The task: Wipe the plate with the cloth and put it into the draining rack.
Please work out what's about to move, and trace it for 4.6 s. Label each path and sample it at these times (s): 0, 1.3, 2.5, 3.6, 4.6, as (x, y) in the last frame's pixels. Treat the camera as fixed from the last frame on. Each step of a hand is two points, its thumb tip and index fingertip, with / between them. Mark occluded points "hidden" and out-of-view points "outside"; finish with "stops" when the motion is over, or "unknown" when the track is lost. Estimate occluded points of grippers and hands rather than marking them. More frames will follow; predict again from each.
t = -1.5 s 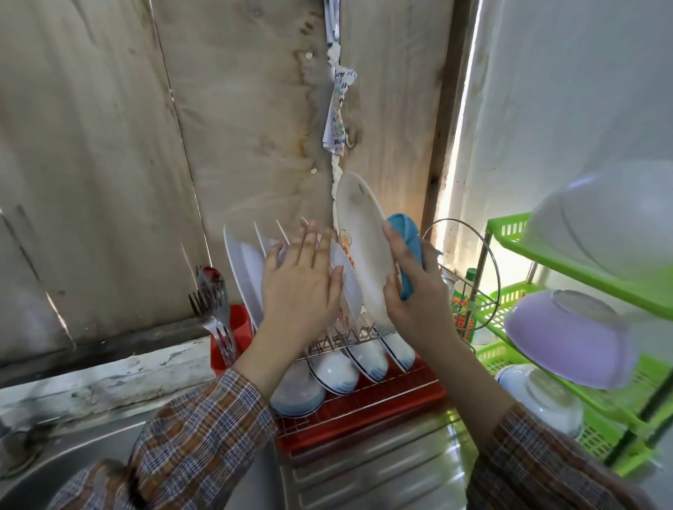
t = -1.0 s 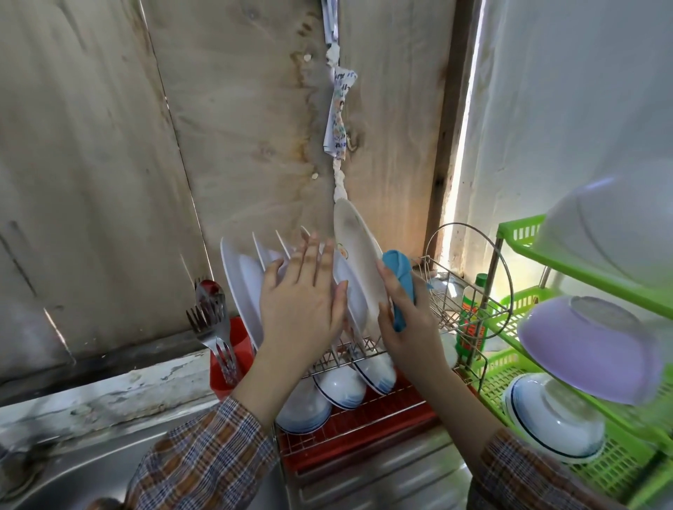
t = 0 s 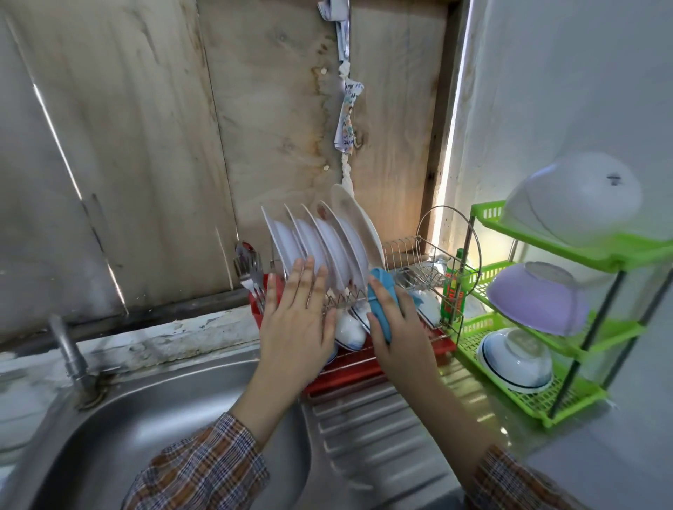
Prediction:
blue cloth: (382, 299) outside outside outside outside
left hand: (330, 304)/(317, 268) outside outside outside outside
right hand: (369, 312)/(368, 274) outside outside outside outside

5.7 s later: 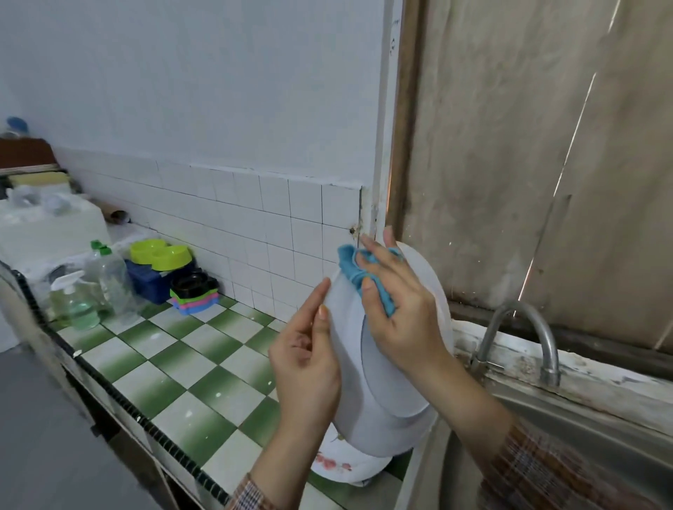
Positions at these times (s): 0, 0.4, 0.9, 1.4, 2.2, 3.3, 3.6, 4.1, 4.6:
blue cloth: (366, 276) (351, 296) (446, 310) (342, 316) (430, 300) (437, 344) (449, 328) (403, 348) (333, 343)
round white rose-patterned plate: (387, 352) (387, 313) (361, 297) (373, 297) (379, 320) (376, 298) (371, 297) (329, 339) (340, 347)
left hand: (320, 306)/(328, 283) (317, 278)/(323, 253) (280, 264)/(281, 239) (299, 269)/(301, 247) (319, 282)/(324, 261) (297, 276)/(304, 258) (256, 281)/(286, 295) (259, 309)/(249, 279) (264, 308)/(268, 284)
right hand: (365, 275)/(355, 256) (341, 304)/(333, 276) (443, 284)/(442, 262) (337, 333)/(327, 293) (441, 267)/(446, 245) (463, 310)/(447, 304) (472, 289)/(465, 299) (394, 310)/(381, 308) (325, 338)/(329, 294)

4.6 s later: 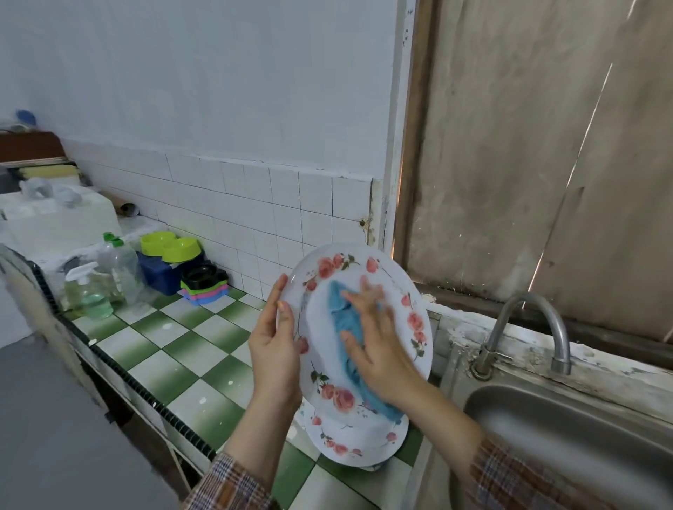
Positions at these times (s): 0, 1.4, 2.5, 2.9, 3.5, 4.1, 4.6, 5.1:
blue cloth: (350, 331) (310, 324) (365, 293) (349, 347) (361, 318) (395, 302) (293, 356) (366, 275)
round white rose-patterned plate: (357, 334) (356, 319) (356, 334) (297, 317) (341, 360) (333, 337) (331, 320) (360, 348)
left hand: (284, 296)/(288, 273) (272, 303)/(268, 274) (284, 306)/(277, 281) (215, 303)/(214, 282) (255, 326)/(261, 306) (250, 312)/(254, 290) (254, 299)/(247, 279) (294, 312)/(295, 293)
right hand: (342, 326)/(346, 283) (314, 326)/(314, 279) (362, 279)/(349, 266) (349, 349)/(339, 348) (355, 294)/(347, 277) (391, 284)/(407, 253) (287, 365)/(279, 317) (362, 268)/(380, 232)

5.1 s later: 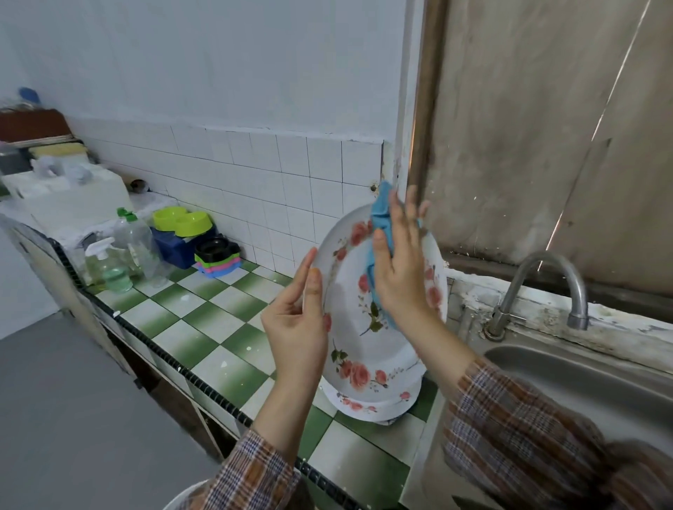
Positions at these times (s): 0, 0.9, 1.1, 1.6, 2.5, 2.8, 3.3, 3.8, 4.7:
blue cloth: (381, 233) (302, 302) (374, 313) (314, 317) outside outside hidden hidden hidden
round white rose-patterned plate: (376, 302) (334, 295) (315, 293) (331, 288) (546, 412) outside hidden hidden hidden
left hand: (311, 268)/(311, 249) (277, 264)/(278, 248) (260, 259)/(263, 245) (270, 258)/(268, 242) (412, 344)/(420, 329) (541, 436)/(548, 418) outside unknown
right hand: (377, 226)/(394, 189) (305, 315)/(304, 275) (375, 301)/(387, 273) (313, 329)/(313, 290) outside outside unknown

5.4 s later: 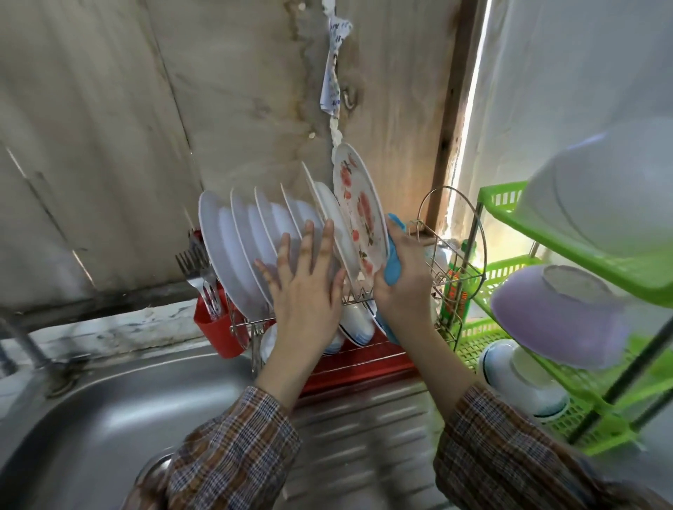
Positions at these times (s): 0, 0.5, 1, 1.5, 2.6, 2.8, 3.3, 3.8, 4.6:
blue cloth: (393, 258) (378, 262) (382, 279) (269, 371) outside outside outside outside outside
round white rose-patterned plate: (361, 216) (353, 221) (355, 219) (346, 228) hidden hidden hidden hidden hidden
left hand: (343, 265)/(323, 218) (338, 267)/(322, 221) (328, 291)/(316, 239) (200, 414)/(179, 361) outside outside outside outside outside
right hand: (382, 270)/(390, 222) (373, 279)/(371, 229) (360, 282)/(374, 240) (254, 393)/(240, 341) outside outside outside outside outside

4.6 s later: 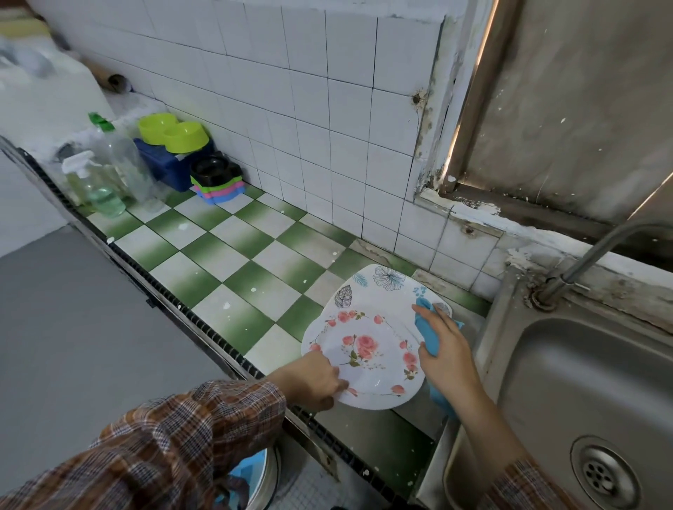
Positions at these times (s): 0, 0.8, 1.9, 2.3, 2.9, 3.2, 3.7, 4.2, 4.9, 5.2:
blue cloth: (428, 334) (448, 341) (431, 207) (479, 207) (386, 153) (354, 241) (469, 225) (329, 153) (495, 204) (473, 221)
round white rose-patterned plate: (364, 355) (394, 311) (379, 229) (398, 198) (404, 212) (376, 183) (350, 170) (408, 217) (370, 204) (373, 255)
left hand: (333, 389)/(341, 372) (358, 310)/(381, 287) (298, 195)/(300, 158) (289, 160)/(292, 114) (326, 172)/(313, 130) (260, 162)/(266, 141) (205, 167)/(203, 141) (295, 183)/(301, 154) (259, 208)/(278, 222) (285, 223)/(281, 189)
right hand: (421, 346)/(414, 307) (437, 328)/(433, 287) (428, 165)/(441, 117) (499, 160)/(498, 133) (375, 138)/(366, 108) (344, 266)/(333, 259) (464, 206)/(462, 189) (320, 182)/(294, 146) (519, 130)/(505, 158) (449, 164)/(438, 181)

